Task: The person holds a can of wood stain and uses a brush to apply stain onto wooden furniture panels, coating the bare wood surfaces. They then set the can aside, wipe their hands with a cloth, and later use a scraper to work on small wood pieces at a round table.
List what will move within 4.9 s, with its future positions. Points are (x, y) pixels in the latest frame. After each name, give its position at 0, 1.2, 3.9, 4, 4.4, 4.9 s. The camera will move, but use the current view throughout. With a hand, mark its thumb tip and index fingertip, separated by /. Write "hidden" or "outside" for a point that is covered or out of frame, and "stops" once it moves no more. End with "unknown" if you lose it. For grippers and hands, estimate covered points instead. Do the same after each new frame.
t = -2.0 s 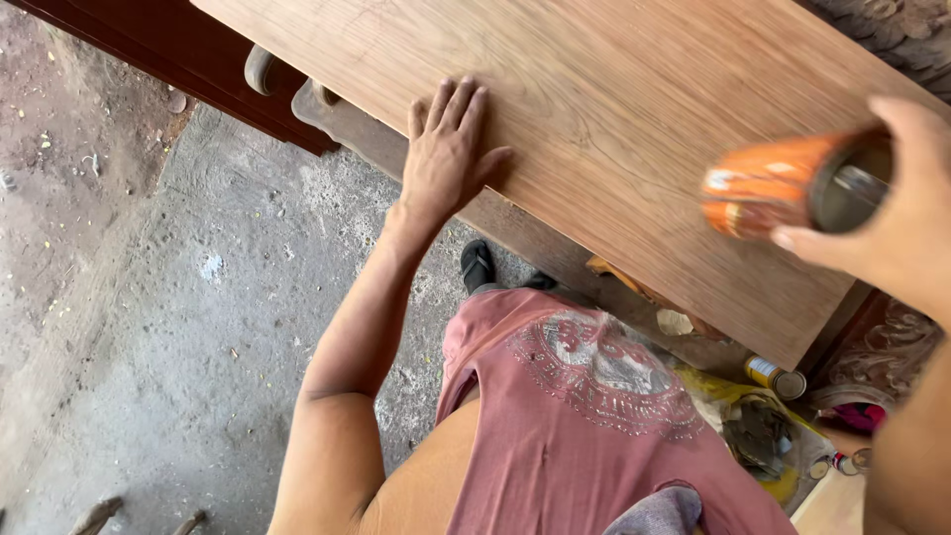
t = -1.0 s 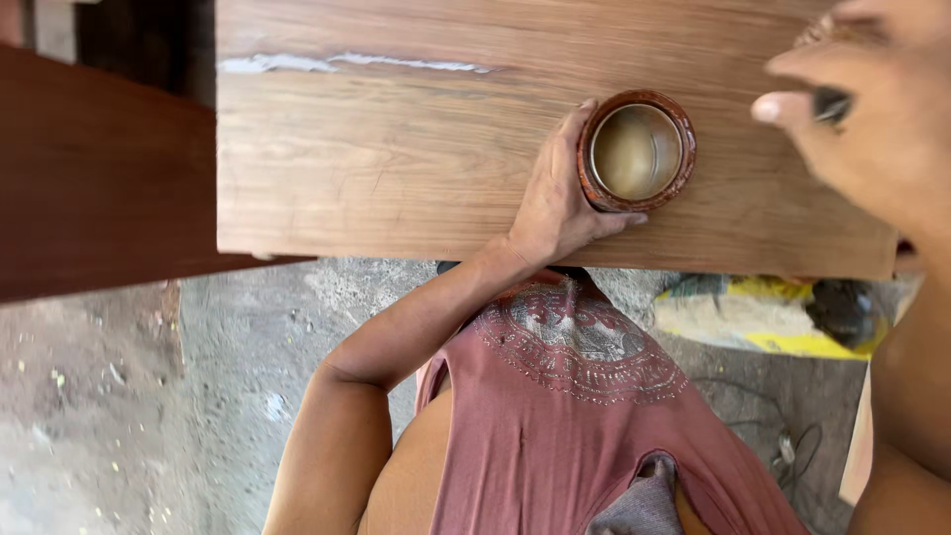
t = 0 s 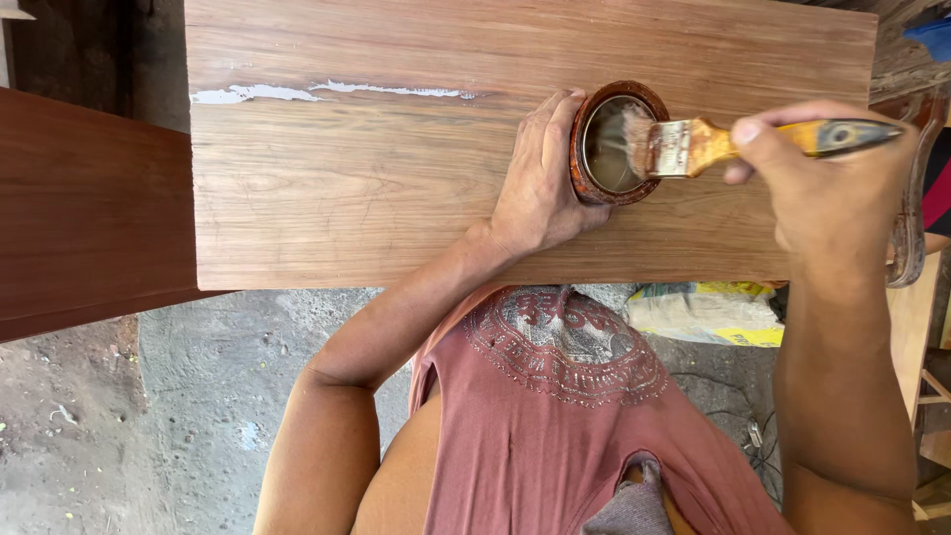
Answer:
orange can of wood stain: (618, 143) (473, 90) (463, 102) stops
paintbrush with yellow and black handle: (750, 143) (842, 130) hidden hidden hidden hidden
left hand: (605, 197)/(575, 92) (511, 164)/(420, 72) (506, 171)/(425, 101) stops
right hand: (746, 130)/(758, 130) (796, 122)/(813, 110) unknown

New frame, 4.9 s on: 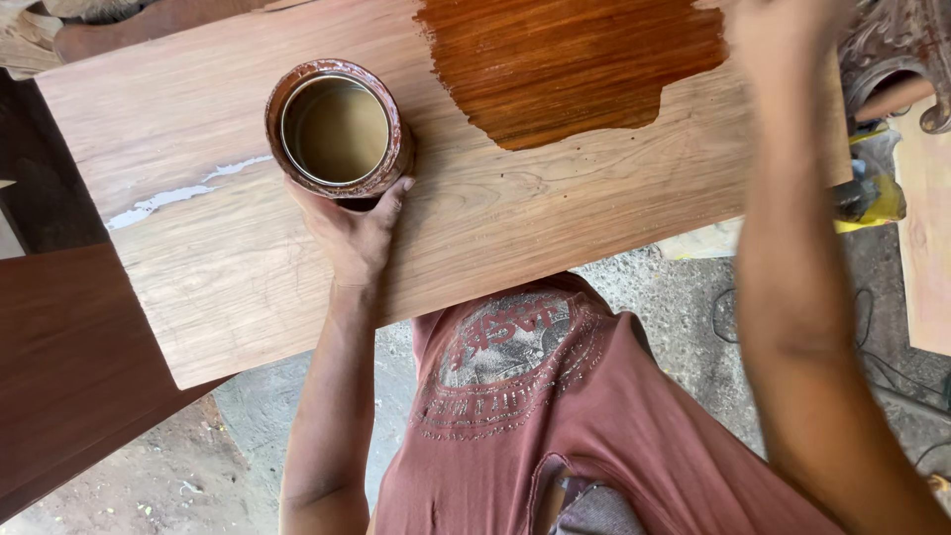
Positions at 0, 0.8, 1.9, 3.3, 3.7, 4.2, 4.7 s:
orange can of wood stain: (339, 131) (343, 134) (348, 152) (375, 104) (369, 140) (333, 145) (328, 141)
paintbrush with yellow and black handle: hidden (699, 137) (795, 160) (438, 69) (650, 144) (503, 287) (497, 291)
left hand: (408, 183)/(300, 144) (409, 187)/(302, 151) (383, 182)/(276, 159) (405, 167)/(316, 137) (398, 180)/(310, 149) (381, 190)/(293, 160) (378, 191)/(296, 161)

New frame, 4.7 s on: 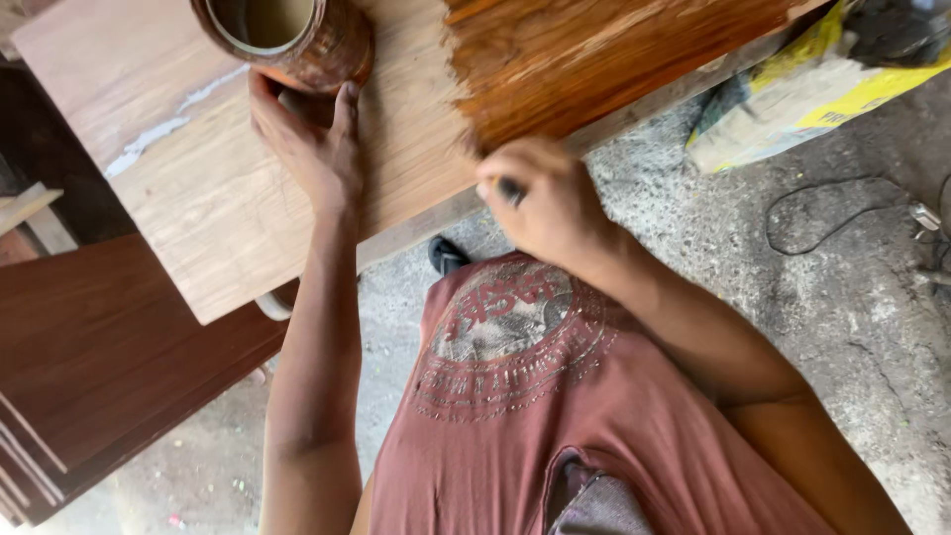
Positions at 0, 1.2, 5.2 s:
orange can of wood stain: (285, 33) (277, 13) (285, 13)
paintbrush with yellow and black handle: (496, 174) outside hidden
right hand: (514, 157)/(522, 159) outside unknown

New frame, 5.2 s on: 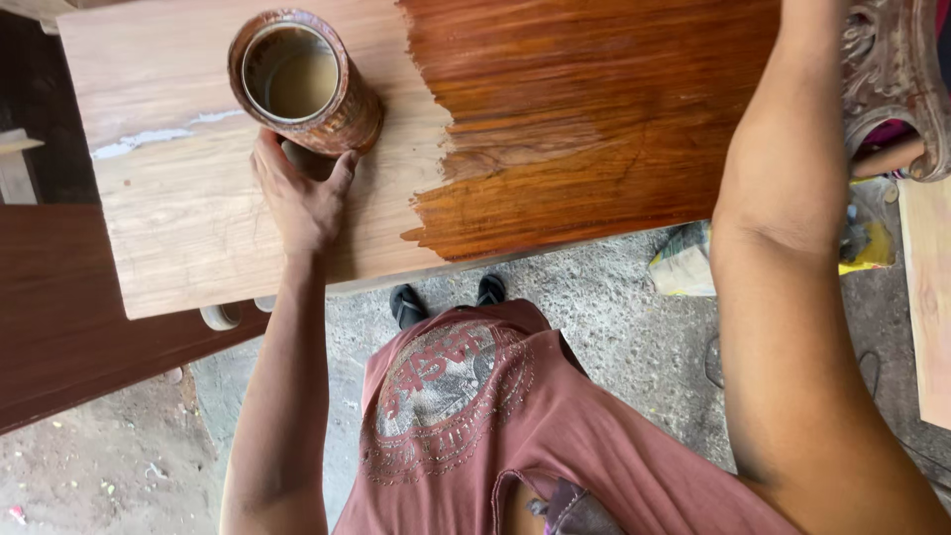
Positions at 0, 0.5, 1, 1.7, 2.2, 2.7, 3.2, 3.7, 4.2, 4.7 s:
orange can of wood stain: (305, 83) (305, 84) (296, 95) (300, 82) (321, 100) (307, 125) (292, 153) (292, 185) (279, 178) (117, 220)
paintbrush with yellow and black handle: hidden hidden hidden (802, 202) (606, 195) (425, 265) (469, 256) (226, 203) (480, 157) (278, 139)
left hand: (352, 157)/(280, 118) (353, 158)/(281, 123) (348, 164)/(269, 130) (348, 163)/(272, 121) (370, 151)/(263, 101) unknown

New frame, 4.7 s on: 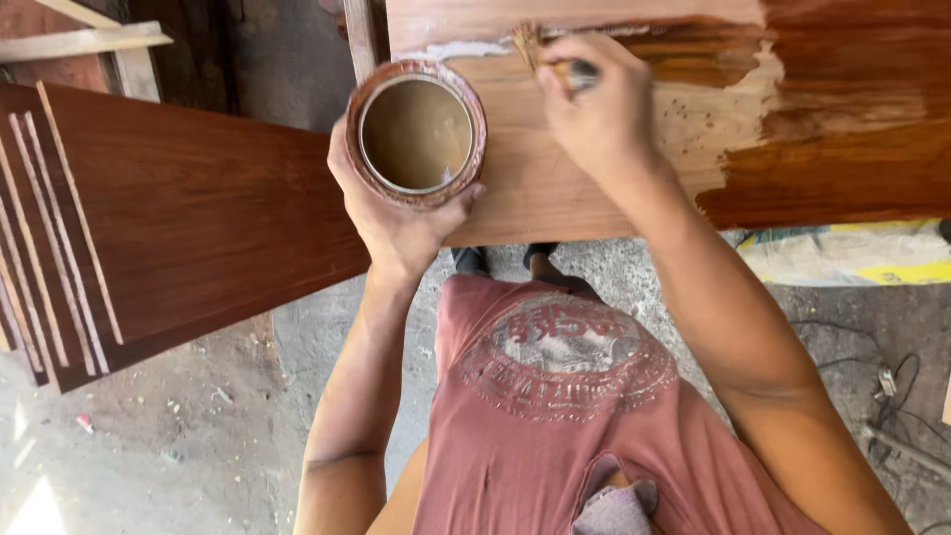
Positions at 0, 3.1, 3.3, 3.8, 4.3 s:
paintbrush with yellow and black handle: (556, 62) hidden hidden hidden outside
right hand: (579, 77)/(581, 72) outside unknown

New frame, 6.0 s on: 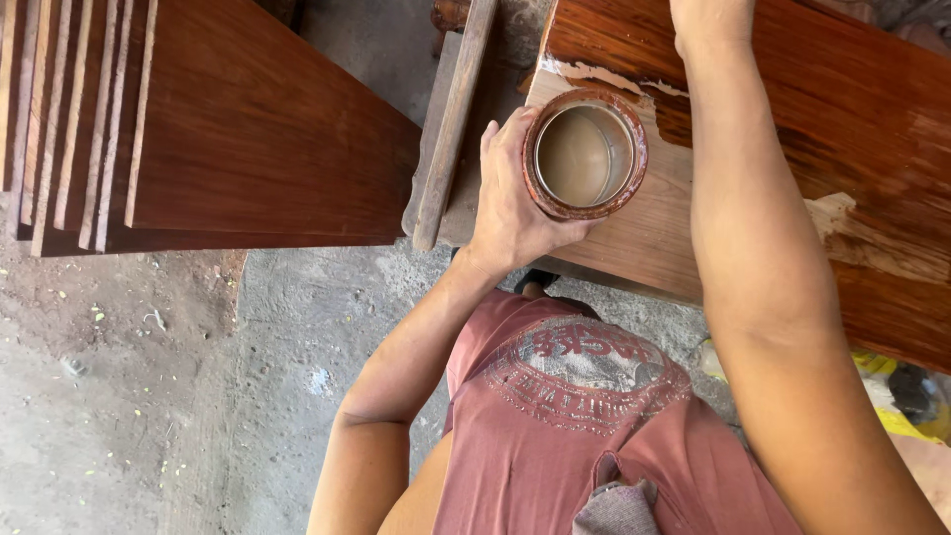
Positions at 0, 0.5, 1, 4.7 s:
orange can of wood stain: (584, 155) (579, 157) (567, 165) (642, 265)
left hand: (594, 216)/(527, 112) (589, 220)/(525, 115) (587, 224)/(533, 115) (684, 318)/(580, 227)

